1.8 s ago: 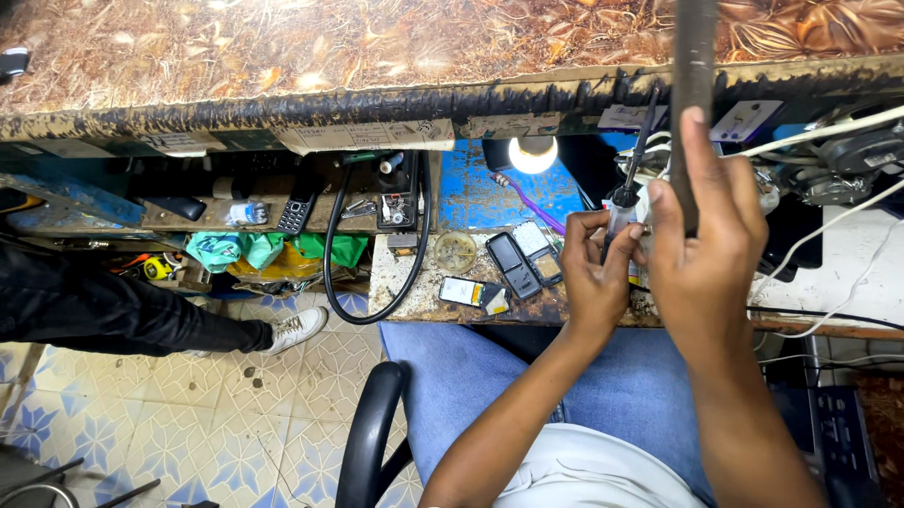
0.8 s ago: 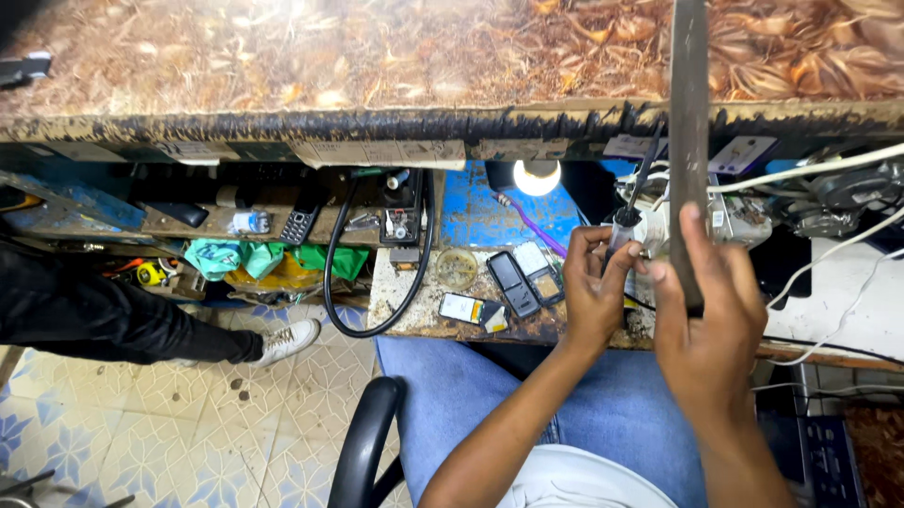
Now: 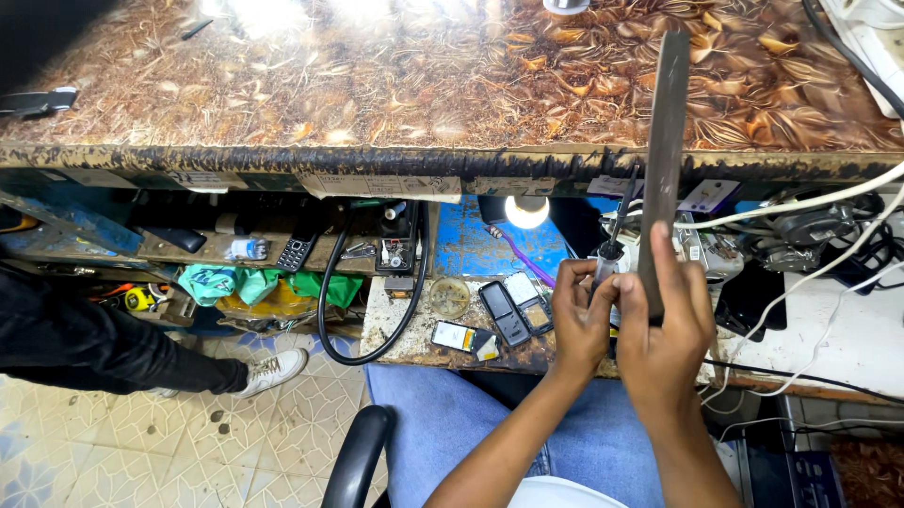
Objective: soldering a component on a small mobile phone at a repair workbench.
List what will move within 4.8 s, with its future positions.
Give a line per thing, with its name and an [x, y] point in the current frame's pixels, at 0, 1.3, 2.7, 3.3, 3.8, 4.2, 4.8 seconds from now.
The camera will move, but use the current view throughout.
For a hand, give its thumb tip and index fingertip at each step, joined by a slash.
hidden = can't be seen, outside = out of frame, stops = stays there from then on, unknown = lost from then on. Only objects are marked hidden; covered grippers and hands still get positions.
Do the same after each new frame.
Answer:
long flat metal file: [664, 169] [643, 154] [662, 252] [724, 210] [749, 188] [784, 174] [788, 174]
soldering iron: [609, 254] [607, 255] [603, 259] [615, 285] [612, 303] [599, 303] [604, 283]
left hand: [614, 277]/[602, 271] [615, 277]/[604, 267] [589, 278]/[618, 272] [596, 299]/[632, 302] [592, 318]/[629, 321] [581, 318]/[616, 321] [592, 320]/[618, 310]
right hand: [633, 276]/[661, 228] [636, 249]/[651, 199] [652, 349]/[674, 303] [686, 327]/[719, 276] [722, 298]/[758, 242] [828, 219]/[803, 150] [759, 424]/[699, 411]

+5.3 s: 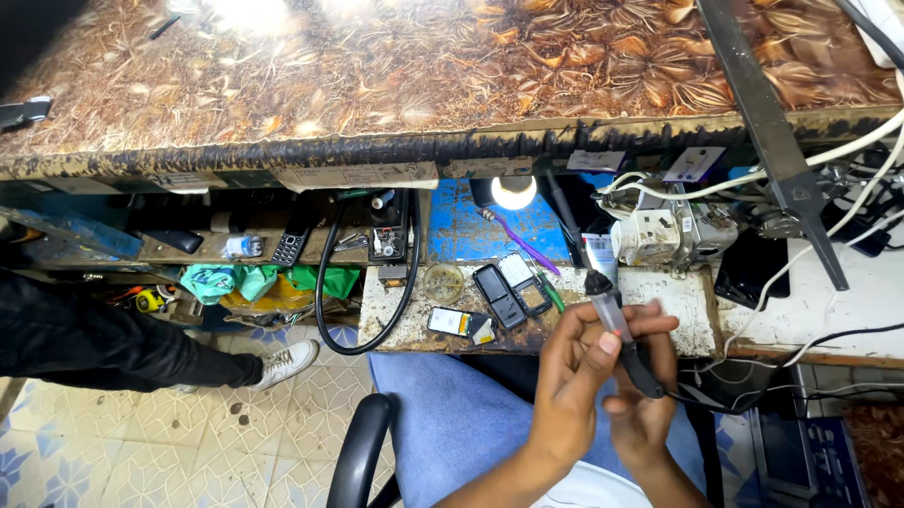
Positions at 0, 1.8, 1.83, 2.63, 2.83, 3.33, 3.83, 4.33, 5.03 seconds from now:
soldering iron: [600, 289] [833, 376] [830, 376] [616, 354] [626, 360] [641, 373] [626, 415] [626, 413] [613, 412]
solder wire spool with orange label: hidden hidden hidden [510, 354] [507, 368] [459, 383] [417, 383] [431, 396] [439, 401]
right hand: [619, 408]/[658, 311] [791, 479]/[818, 441] [784, 475]/[808, 440] [556, 402]/[571, 394] [569, 409]/[577, 399] [580, 425]/[590, 409] [679, 455]/[664, 430] [675, 434]/[664, 422] [661, 425]/[646, 413]

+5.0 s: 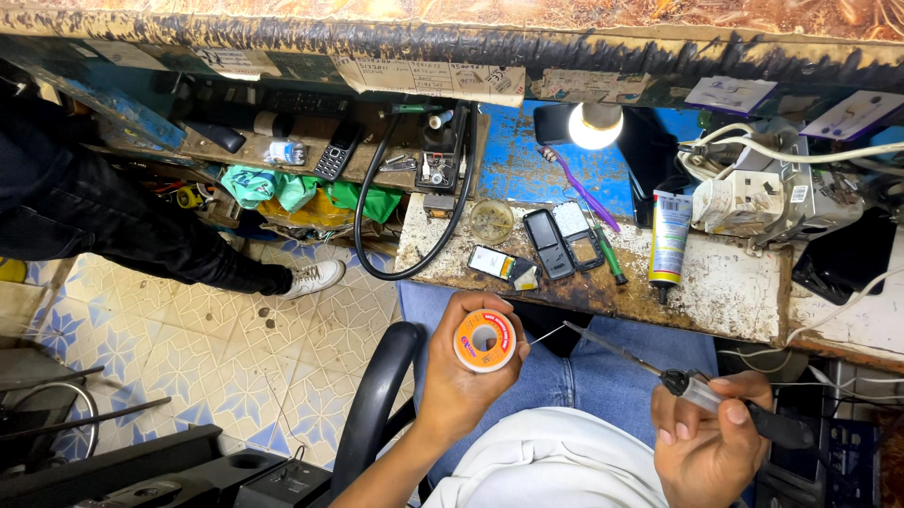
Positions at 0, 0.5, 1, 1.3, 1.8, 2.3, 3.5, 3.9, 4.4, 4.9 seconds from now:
soldering iron: [678, 384] [677, 384] [675, 388] [660, 388] [656, 387] [646, 388] [639, 386] stops
solder wire spool with orange label: [484, 340] [483, 339] [482, 336] [474, 330] [480, 326] [481, 326] [480, 320] stops
left hand: [528, 351]/[506, 315] [526, 348]/[505, 313] [524, 345]/[503, 312] [516, 343]/[494, 307] [517, 339]/[498, 303] [518, 341]/[500, 304] [517, 332]/[497, 300] stops
right hand: [733, 406]/[718, 392] [735, 407]/[718, 394] [725, 415]/[716, 400] [696, 433]/[695, 416] [689, 438]/[689, 422] [684, 438]/[677, 423] [674, 434]/[665, 421] stops

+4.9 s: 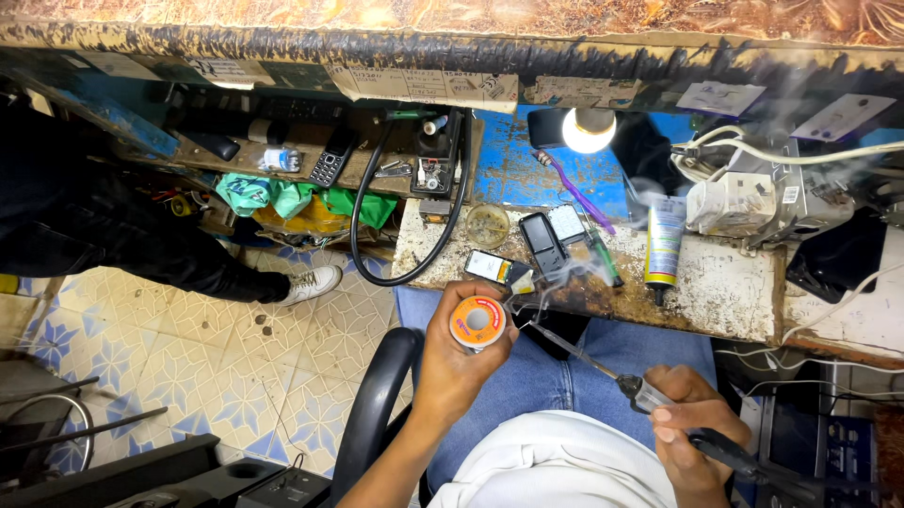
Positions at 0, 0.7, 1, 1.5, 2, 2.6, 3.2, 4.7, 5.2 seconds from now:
soldering iron: [633, 387] [753, 301] [817, 168] [732, 333] [674, 365] [662, 369] [654, 368] [663, 373] [755, 345]
solder wire spool with orange label: [477, 322] [473, 320] [477, 322] [470, 325] [467, 341] [470, 344] [481, 345] [482, 342] [477, 338]
left hand: [517, 333]/[495, 301] [515, 333]/[493, 301] [518, 334]/[495, 302] [512, 336]/[488, 304] [512, 349]/[486, 317] [515, 353]/[489, 317] [522, 358]/[498, 322] stops
right hand: [668, 432]/[662, 421] [732, 346]/[754, 348] [788, 232]/[805, 211] [787, 381]/[787, 350] [730, 371]/[705, 364] [720, 376]/[696, 368] [712, 374]/[687, 367] [711, 383]/[700, 371] [809, 375]/[793, 333]

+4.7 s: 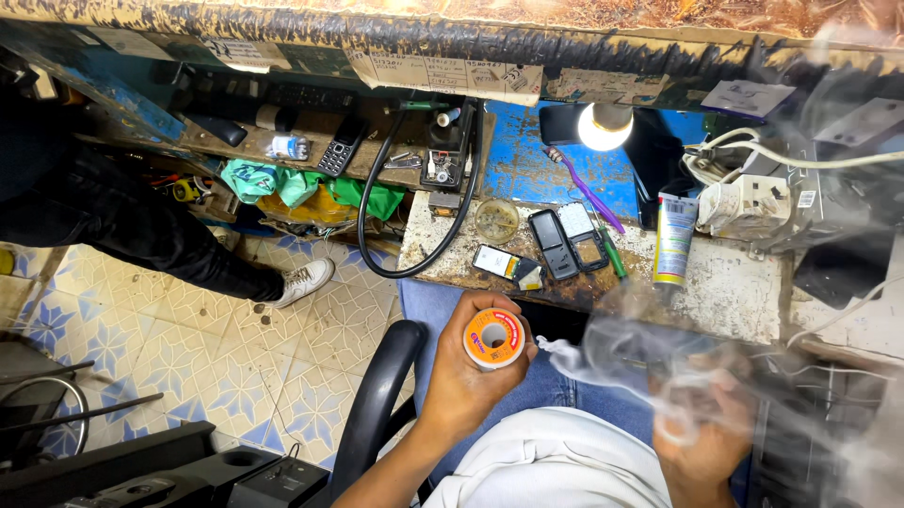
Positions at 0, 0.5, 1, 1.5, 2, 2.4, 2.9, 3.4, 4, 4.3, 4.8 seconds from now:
soldering iron: [670, 374] [769, 348] [870, 209] [760, 308] [652, 322] [623, 321] [598, 298] [604, 283] [619, 284] [621, 284] [598, 288]
solder wire spool with orange label: [493, 337] [488, 334] [487, 330] [451, 270] [465, 271] [461, 271] [464, 274] [469, 275] [452, 266] stops
phone circuit board with white and yellow label: [504, 264] [504, 264] [504, 264] [504, 264] [504, 264] [504, 264] [504, 264] [504, 264] [511, 262] [516, 266] [520, 285]
left hand: [535, 352]/[514, 316] [532, 348]/[509, 313] [530, 344]/[508, 310] [482, 277]/[461, 254] [480, 280]/[476, 254] [470, 279]/[474, 247] [467, 284]/[473, 245] [468, 283]/[473, 247] [503, 283]/[511, 266] [499, 278]/[512, 253] [517, 304]/[512, 268]
right hand: [718, 385]/[708, 373] [823, 379]/[808, 337] [863, 263]/[864, 234] [807, 360]/[808, 332] [686, 343]/[678, 337] [657, 330]/[650, 337] [614, 306]/[625, 304] [621, 294]/[624, 293] [650, 290]/[648, 289] [650, 287]/[654, 287] [623, 287]/[632, 284]

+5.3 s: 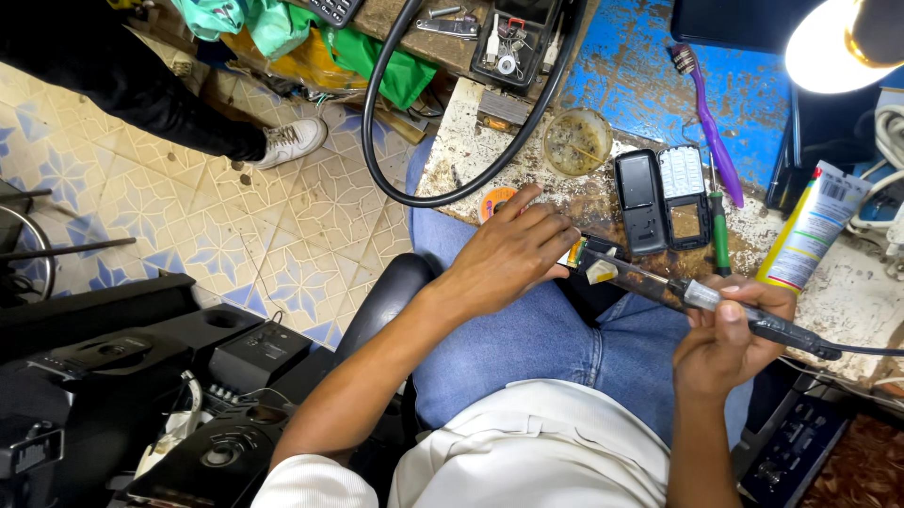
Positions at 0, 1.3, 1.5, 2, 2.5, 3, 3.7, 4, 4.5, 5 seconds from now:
left hand: [567, 278]/[576, 234] [569, 278]/[574, 234] [568, 278]/[575, 234] [569, 277]/[574, 232] [569, 277]/[574, 233] [566, 277]/[577, 234] [552, 259]/[576, 256] stops

